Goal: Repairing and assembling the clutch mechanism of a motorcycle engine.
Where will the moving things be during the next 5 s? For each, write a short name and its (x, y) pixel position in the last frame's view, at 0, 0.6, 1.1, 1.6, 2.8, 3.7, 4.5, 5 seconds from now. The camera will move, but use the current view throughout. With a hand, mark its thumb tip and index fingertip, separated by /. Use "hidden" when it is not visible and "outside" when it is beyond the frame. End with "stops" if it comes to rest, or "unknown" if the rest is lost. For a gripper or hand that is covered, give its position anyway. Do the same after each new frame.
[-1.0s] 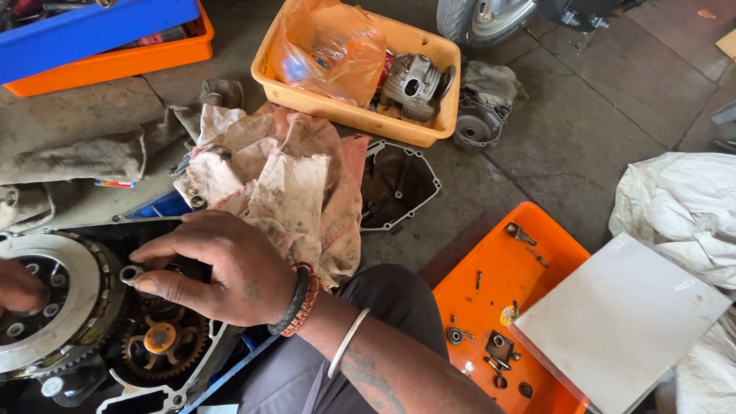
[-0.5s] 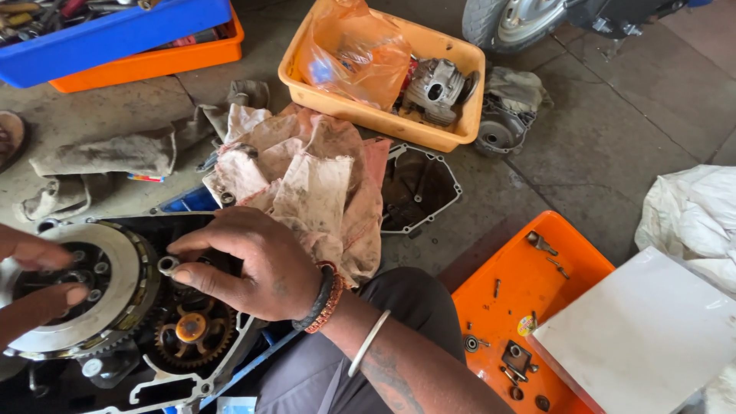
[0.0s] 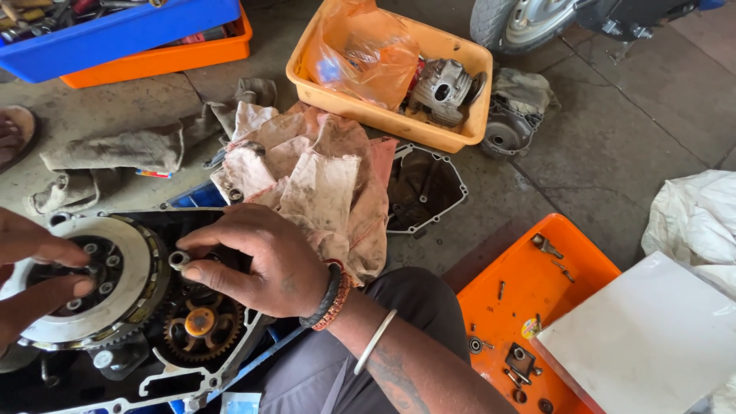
small metal clutch centre nut: (83, 274) (101, 276) (104, 277) (106, 276) hidden hidden hidden hidden
left hand: (70, 278)/(78, 250) (117, 291)/(104, 255) (100, 289)/(114, 259) (107, 295)/(113, 254) (95, 286)/(103, 271) (104, 292)/(107, 265) (95, 289)/(110, 265) (111, 287)/(91, 282)
right hand: (185, 277)/(191, 255) (202, 284)/(194, 254) (208, 275)/(201, 252) (202, 279)/(192, 238) (212, 269)/(198, 241) (192, 286)/(197, 242) (207, 275)/(207, 226) (210, 268)/(211, 221)

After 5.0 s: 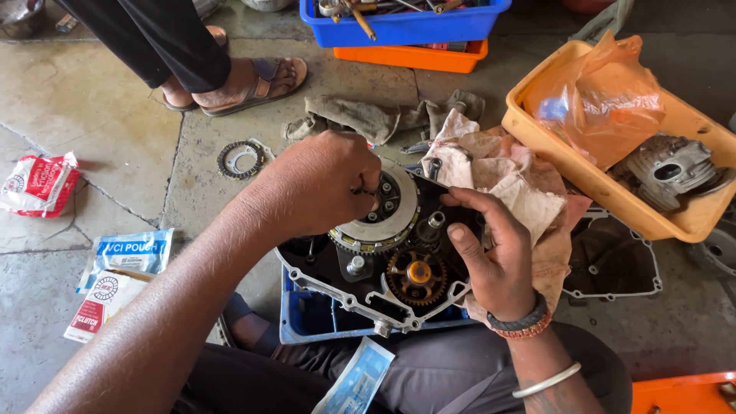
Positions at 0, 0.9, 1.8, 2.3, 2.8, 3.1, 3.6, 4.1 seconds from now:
small metal clutch centre nut: hidden (383, 203) (364, 201) (355, 200) (362, 201) (366, 201) (375, 202) (373, 202)
left hand: (371, 206)/(358, 196) (379, 207)/(351, 194) (361, 208)/(340, 193) (354, 211)/(341, 196) (381, 201)/(355, 194) (364, 205)/(353, 206) (360, 191)/(364, 192) (364, 209)/(359, 194)

